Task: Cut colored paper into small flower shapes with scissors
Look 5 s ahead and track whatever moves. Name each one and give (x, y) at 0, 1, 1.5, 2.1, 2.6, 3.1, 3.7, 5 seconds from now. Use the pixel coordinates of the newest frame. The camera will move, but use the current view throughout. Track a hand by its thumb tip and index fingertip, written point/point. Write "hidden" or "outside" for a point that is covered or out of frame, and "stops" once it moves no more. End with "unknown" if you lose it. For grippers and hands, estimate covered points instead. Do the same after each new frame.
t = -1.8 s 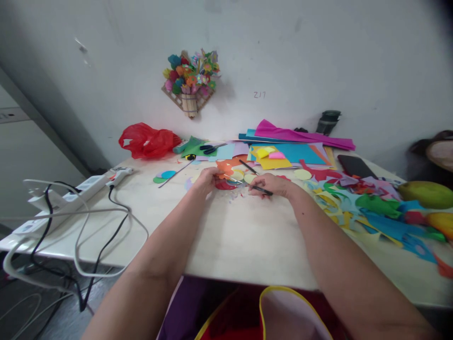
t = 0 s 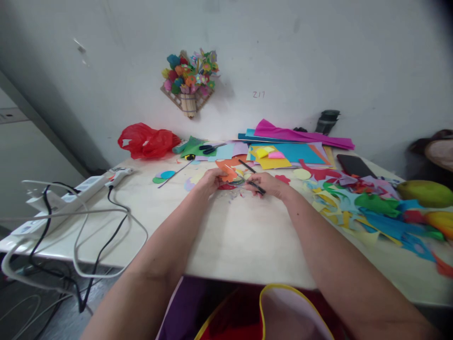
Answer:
black-handled scissors: (248, 181) (250, 181) (254, 172) (250, 169) (248, 171) (248, 169) (253, 174) (251, 186)
orange paper flower: (229, 177) (228, 176) (232, 178) (239, 181) (240, 182) (239, 176) (227, 168) (226, 173)
left hand: (227, 174)/(231, 170) (226, 174)/(229, 170) (231, 178)/(226, 177) (238, 182)/(231, 180) (238, 182)/(232, 180) (236, 177)/(232, 176) (225, 169)/(219, 170) (224, 173)/(226, 168)
right hand: (242, 190)/(246, 188) (243, 189)/(246, 188) (245, 180)/(248, 173) (246, 178)/(246, 170) (244, 180)/(244, 171) (242, 177)/(245, 169) (244, 177)/(250, 181) (246, 194)/(248, 194)

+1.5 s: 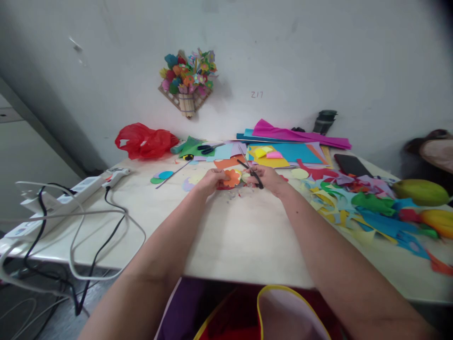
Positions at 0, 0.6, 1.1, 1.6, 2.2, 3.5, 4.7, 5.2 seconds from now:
black-handled scissors: (252, 172) (249, 169) (246, 171) (246, 169) (251, 174) (250, 186) stops
orange paper flower: (231, 178) (238, 181) (238, 182) (237, 176) (225, 168) (224, 173) stops
left hand: (229, 179)/(224, 177) (236, 182)/(229, 180) (236, 182)/(230, 180) (235, 177)/(230, 176) (224, 169)/(217, 170) (222, 173)/(224, 168) stops
right hand: (243, 180)/(247, 173) (244, 178)/(245, 170) (242, 180)/(242, 171) (240, 177)/(243, 169) (243, 177)/(249, 181) (244, 194)/(246, 194) stops

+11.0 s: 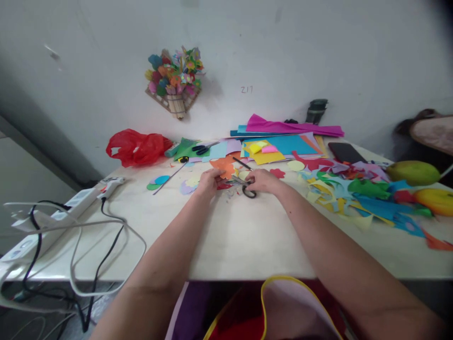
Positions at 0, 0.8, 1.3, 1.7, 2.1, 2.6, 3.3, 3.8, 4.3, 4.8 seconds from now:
black-handled scissors: (245, 187) (244, 187) (244, 187) (244, 187) (244, 187) (244, 187) (244, 187) (243, 187) (244, 183) (246, 175)
orange paper flower: (226, 172) (230, 173) (233, 173) (228, 169) (232, 174) (236, 177) (233, 172) (227, 170) (223, 170) (217, 163)
left hand: (224, 172)/(220, 171) (229, 171)/(223, 171) (232, 170)/(226, 172) (226, 169)/(220, 171) (231, 174)/(226, 173) (235, 178)/(231, 178) (234, 173)/(229, 174) (226, 170)/(221, 170) (224, 168)/(219, 169) (216, 165)/(215, 165)
right hand: (247, 188)/(244, 182) (236, 176)/(237, 177) (239, 176)/(240, 177) (248, 171)/(248, 172) (244, 168)/(243, 168) (239, 178)/(244, 178) (243, 171)/(243, 173) (252, 184)/(252, 180) (249, 187)/(246, 183) (243, 179)/(240, 177)

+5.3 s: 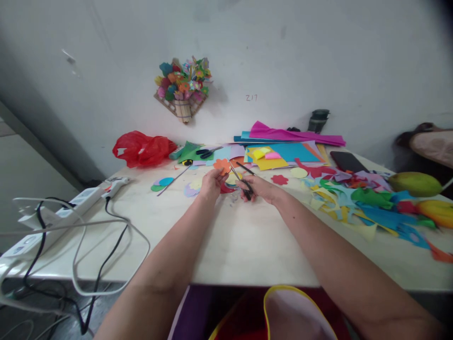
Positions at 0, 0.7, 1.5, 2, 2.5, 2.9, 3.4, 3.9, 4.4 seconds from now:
black-handled scissors: (241, 180) (242, 182) (242, 183) (242, 183) (242, 183) (241, 182) (241, 182) (244, 180) (253, 185)
right hand: (234, 183)/(240, 188) (232, 183)/(238, 188) (233, 185)/(240, 189) (234, 185)/(239, 188) (235, 185)/(239, 188) (232, 186)/(239, 188) (231, 186)/(237, 187) (240, 183)/(243, 189) (250, 192)/(250, 192)

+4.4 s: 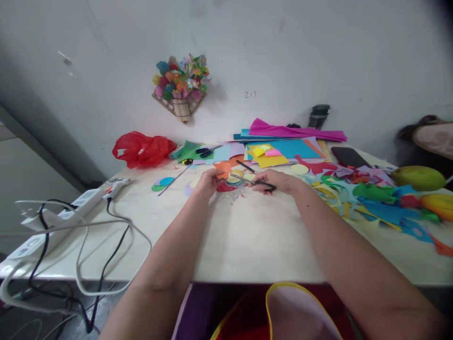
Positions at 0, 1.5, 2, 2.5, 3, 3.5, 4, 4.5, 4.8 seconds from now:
orange paper flower: (223, 171) (228, 180) stops
left hand: (222, 172)/(222, 167) (227, 179)/(228, 175) (227, 179)/(228, 175) (227, 179)/(227, 175) (226, 178)/(226, 175) stops
right hand: (250, 190)/(251, 189) (250, 197)/(249, 193) (250, 196)/(250, 194) (249, 195)/(249, 193) (248, 195)/(250, 194) (246, 196)/(251, 196) stops

